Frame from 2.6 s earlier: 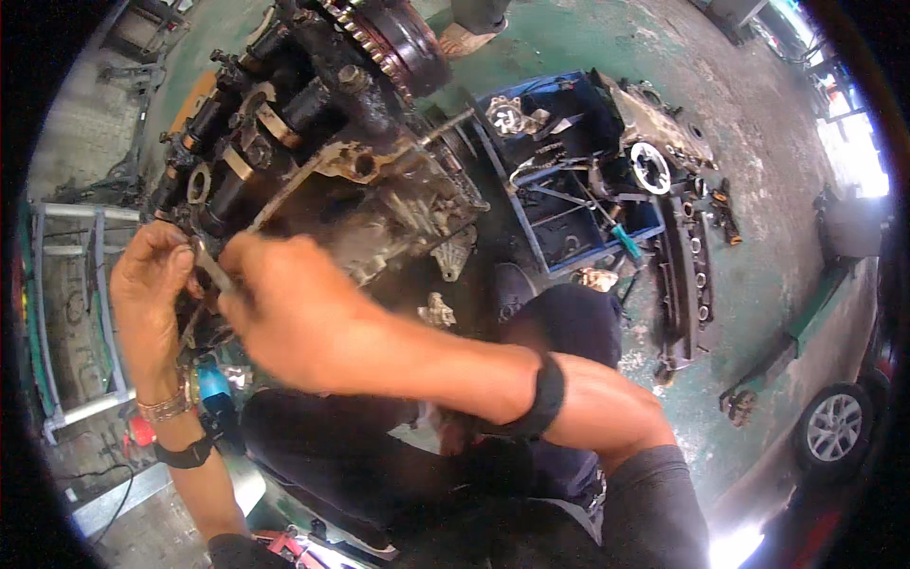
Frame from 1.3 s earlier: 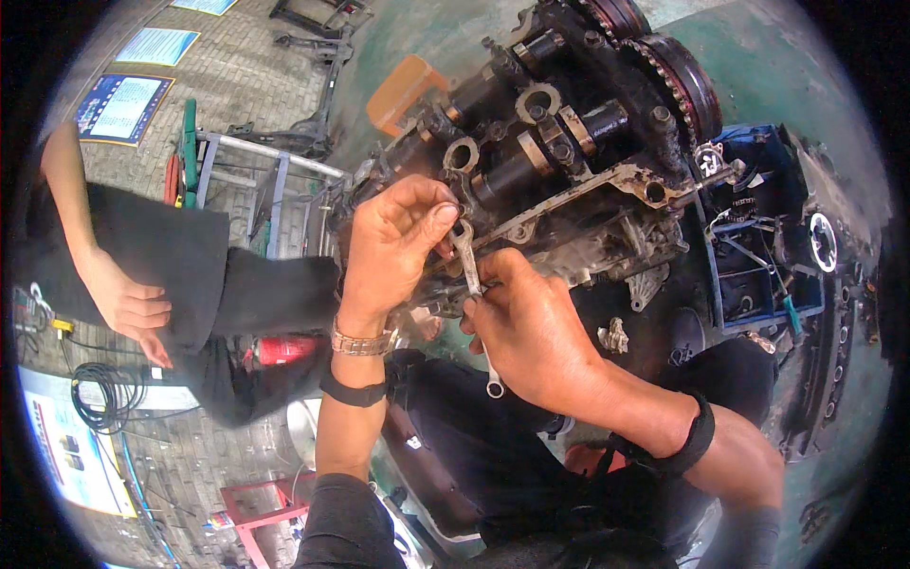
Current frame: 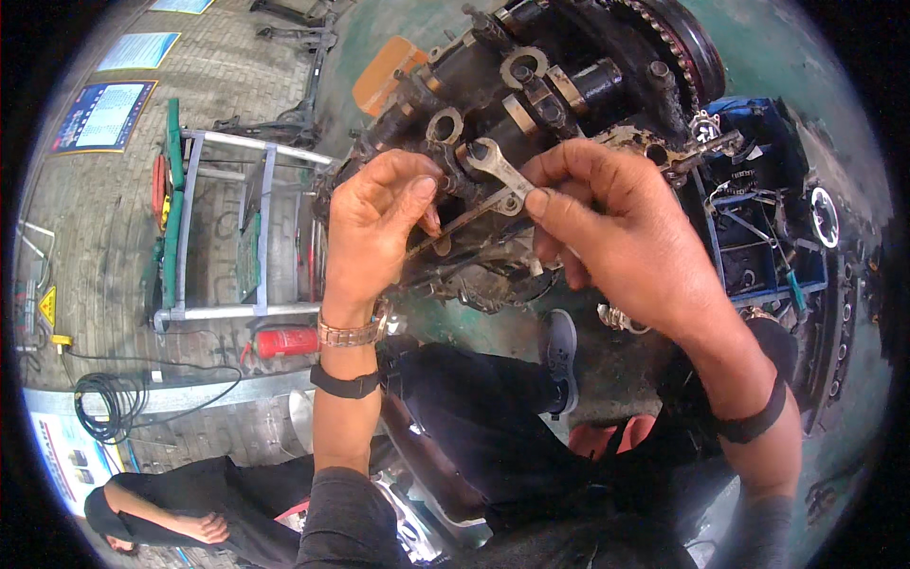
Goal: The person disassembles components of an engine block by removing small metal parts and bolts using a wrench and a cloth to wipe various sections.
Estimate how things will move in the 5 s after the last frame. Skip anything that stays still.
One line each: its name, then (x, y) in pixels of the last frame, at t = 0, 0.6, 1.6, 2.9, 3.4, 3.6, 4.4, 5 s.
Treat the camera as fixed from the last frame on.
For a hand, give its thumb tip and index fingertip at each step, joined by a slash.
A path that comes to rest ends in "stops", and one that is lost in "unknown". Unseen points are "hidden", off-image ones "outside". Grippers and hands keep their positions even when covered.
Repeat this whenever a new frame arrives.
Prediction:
silver combination wrench: (532, 196) (480, 249) (502, 241) (466, 258) (531, 210) (529, 228) (495, 253) (518, 241)
right hand: (537, 202)/(528, 198) (488, 253)/(490, 232) (505, 260)/(499, 204) (471, 261)/(475, 239) (555, 213)/(536, 183) (547, 233)/(532, 205) (503, 257)/(500, 232) (526, 246)/(513, 224)

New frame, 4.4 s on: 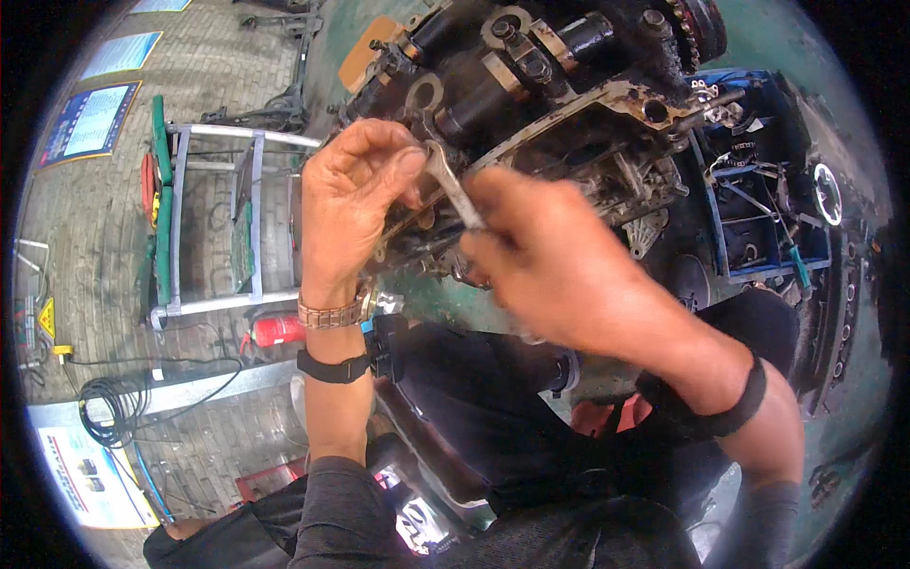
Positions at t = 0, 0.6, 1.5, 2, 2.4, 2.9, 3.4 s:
silver combination wrench: (476, 228) (498, 212) (443, 237) (466, 222) (509, 193) (484, 222) (471, 230)
right hand: (484, 231)/(480, 204) (508, 217)/(493, 195) (449, 245)/(454, 221) (471, 222)/(470, 194) (524, 201)/(508, 184) (496, 227)/(491, 193) (487, 238)/(482, 200)

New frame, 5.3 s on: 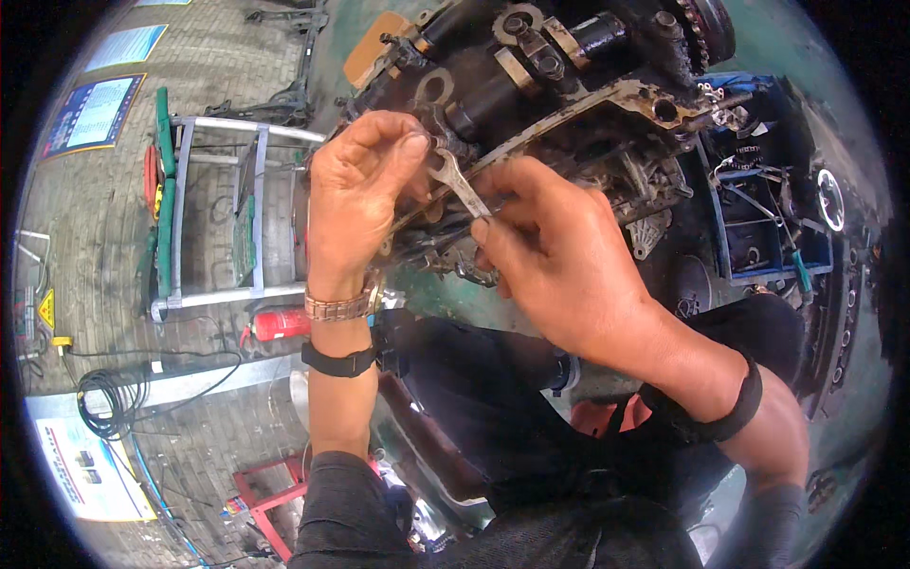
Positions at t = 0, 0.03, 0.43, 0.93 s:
silver combination wrench: (485, 218) (484, 217) (476, 210) (474, 200)
right hand: (490, 224)/(490, 196) (490, 224)/(489, 197) (479, 218)/(484, 189) (479, 206)/(480, 177)

